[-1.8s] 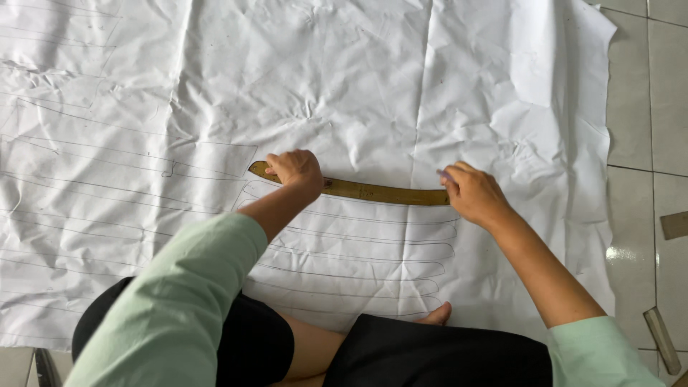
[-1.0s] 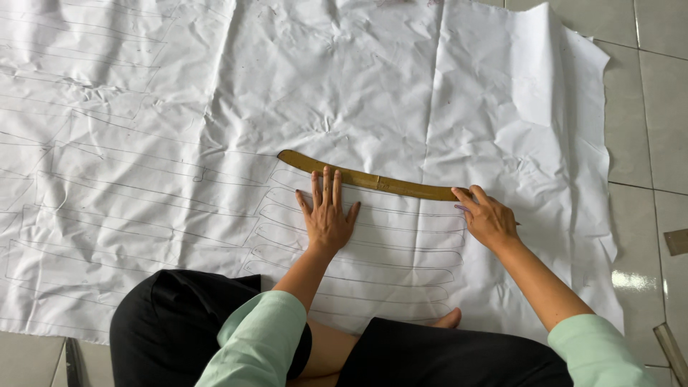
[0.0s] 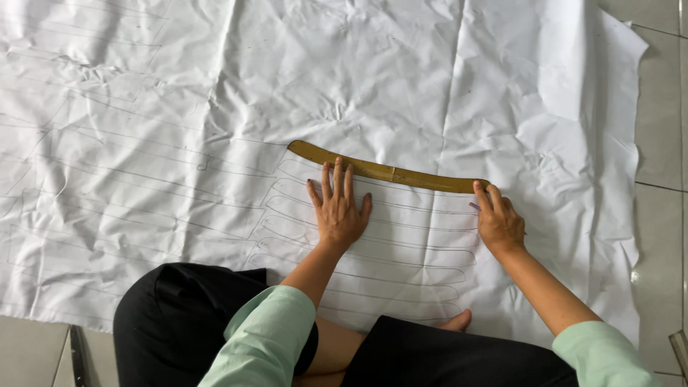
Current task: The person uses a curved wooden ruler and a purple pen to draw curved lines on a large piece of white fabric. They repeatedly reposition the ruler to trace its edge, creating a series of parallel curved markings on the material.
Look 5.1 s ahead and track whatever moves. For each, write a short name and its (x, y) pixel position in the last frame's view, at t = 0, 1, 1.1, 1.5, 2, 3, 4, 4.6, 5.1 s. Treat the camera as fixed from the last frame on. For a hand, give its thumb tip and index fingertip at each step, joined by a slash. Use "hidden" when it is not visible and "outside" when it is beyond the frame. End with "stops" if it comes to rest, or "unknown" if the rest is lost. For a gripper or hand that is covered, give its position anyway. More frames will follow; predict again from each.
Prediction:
curved wooden ruler: (389, 174) (418, 211) (417, 210) (417, 210) (416, 211) (415, 206) (403, 176) (394, 177) (390, 177)
purple pen: (492, 217) (303, 159) (304, 160) (307, 165) (311, 163) (334, 146) (496, 209) (486, 209) (485, 207)
left hand: (368, 198)/(349, 166) (419, 247)/(413, 213) (423, 250)/(414, 213) (435, 256)/(415, 213) (436, 255)/(413, 211) (426, 241)/(413, 215) (397, 207)/(391, 172) (391, 209)/(380, 177) (388, 209)/(375, 177)
right hand: (485, 204)/(477, 184) (288, 164)/(292, 162) (289, 163)/(291, 158) (294, 167)/(291, 167) (297, 164)/(295, 165) (320, 146)/(320, 147) (492, 207)/(483, 192) (486, 211)/(471, 193) (485, 209)/(469, 192)

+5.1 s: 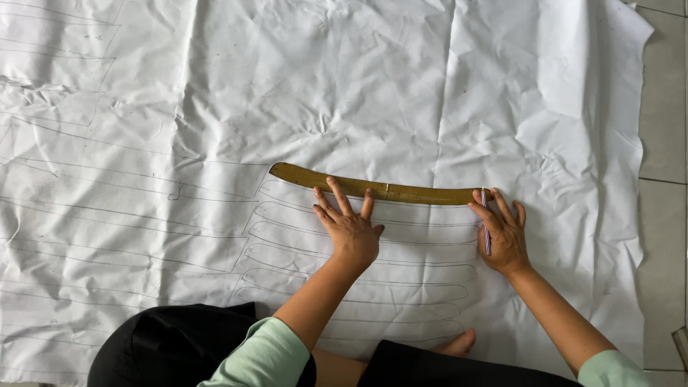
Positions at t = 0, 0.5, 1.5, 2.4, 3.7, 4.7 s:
curved wooden ruler: (382, 191) (381, 192) (382, 193) (381, 193) (388, 191) (395, 196)
left hand: (382, 228)/(366, 193) (385, 230)/(368, 192) (382, 230)/(366, 196) (387, 224)/(371, 193) (379, 196)/(387, 193) (396, 190)/(441, 204)
right hand: (485, 221)/(468, 204) (490, 222)/(479, 204) (489, 222)/(474, 205) (491, 222)/(477, 206) (493, 225)/(481, 206) (497, 226)/(485, 206)

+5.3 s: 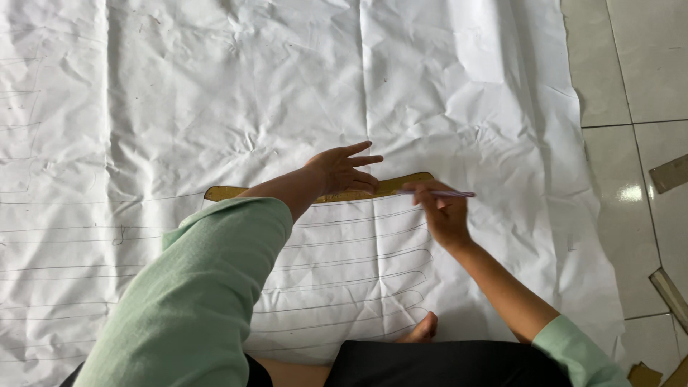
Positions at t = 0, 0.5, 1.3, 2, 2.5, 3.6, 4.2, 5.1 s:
purple pen: (439, 193) (356, 204) (330, 202) (384, 192) (420, 181) (446, 168) (452, 165) (435, 172)
left hand: (314, 179)/(374, 193) (331, 181)/(372, 195) (334, 180)/(369, 195) (329, 178)/(373, 190) (321, 175)/(373, 192) (319, 181)/(382, 194) stops
right hand: (418, 190)/(412, 203) (340, 205)/(338, 202) (318, 202)/(316, 200) (373, 195)/(373, 195) (409, 184)/(408, 184) (430, 176)/(430, 182) (439, 168)/(442, 180) (426, 171)/(428, 186)

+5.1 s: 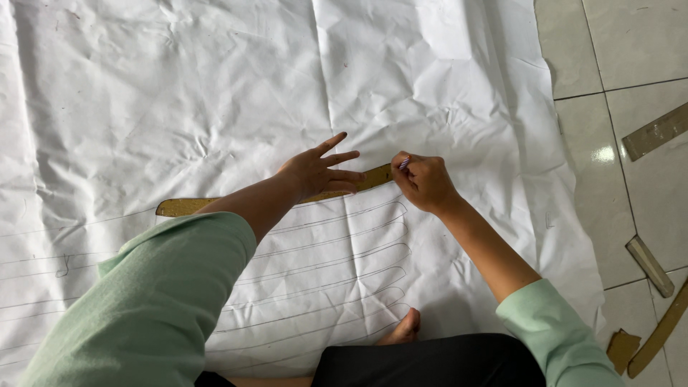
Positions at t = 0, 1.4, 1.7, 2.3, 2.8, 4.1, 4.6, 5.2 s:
purple pen: (404, 163) (423, 148) (420, 147) (421, 148) (401, 152) (382, 163) (392, 176) (386, 169)
left hand: (284, 184)/(355, 191) (286, 187)/(355, 191) (286, 187)/(356, 191) (287, 186)/(356, 189) (288, 186)/(355, 189) (291, 187)/(358, 192) (292, 189)/(356, 192) (293, 210)/(322, 193)
right hand: (395, 163)/(398, 178) (412, 154)/(413, 167) (410, 151)/(412, 164) (411, 149)/(413, 164) (390, 150)/(391, 161) (372, 160)/(370, 169) (390, 174)/(396, 176) (386, 170)/(407, 183)

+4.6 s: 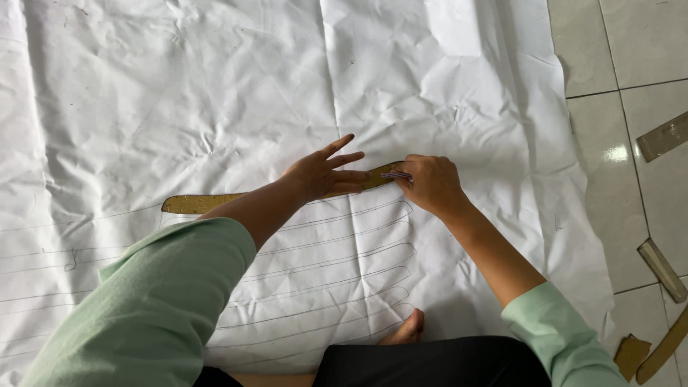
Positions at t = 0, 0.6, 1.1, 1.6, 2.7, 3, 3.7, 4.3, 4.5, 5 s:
curved wooden ruler: (296, 195) (295, 191) (287, 192) (287, 192) (286, 190) (288, 191) (282, 194) (271, 199) (285, 190) (286, 192)
purple pen: (398, 175) (391, 168) (391, 166) (394, 167) (380, 148) (369, 154) (232, 179) (251, 177) (308, 172) (399, 143)
left hand: (296, 188)/(360, 190) (298, 208)/(326, 192) (325, 224)/(315, 193) (338, 193)/(307, 205) (341, 188)/(279, 190) (343, 187)/(278, 191) (320, 194)/(291, 182) (296, 199)/(272, 190) (340, 188)/(280, 191) (343, 186)/(281, 190)
right hand: (396, 173)/(401, 175) (391, 169)/(413, 182) (392, 170)/(412, 180) (390, 171)/(410, 182) (367, 145)/(373, 158) (354, 158)/(369, 166) (219, 187)/(242, 191) (238, 176)/(238, 185) (296, 169)/(296, 180) (391, 144)/(410, 157)

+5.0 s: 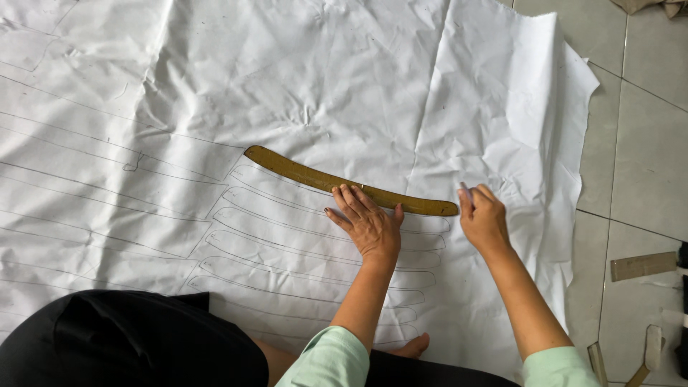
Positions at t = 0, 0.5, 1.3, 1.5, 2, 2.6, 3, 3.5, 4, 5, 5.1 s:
purple pen: (467, 193) (434, 195) (434, 194) (435, 195) (433, 190) (267, 134) (262, 135) (260, 134) (291, 142) (413, 195) (422, 199)
left hand: (402, 207)/(352, 189) (392, 204)/(352, 190) (349, 201)/(282, 169) (348, 198)/(282, 170) (347, 196)/(284, 170) (332, 189)/(289, 167) (318, 179)/(290, 155) (317, 181)/(292, 157) (312, 181)/(288, 165) (345, 197)/(288, 172) (344, 197)/(287, 171)
right hand: (460, 192)/(469, 208) (418, 204)/(436, 215) (420, 205)/(435, 215) (421, 206)/(435, 216) (426, 195)/(433, 214) (251, 135)/(252, 138) (246, 138)/(251, 144) (246, 136)/(249, 143) (278, 141)/(281, 149) (400, 193)/(399, 198) (409, 196)/(409, 201)

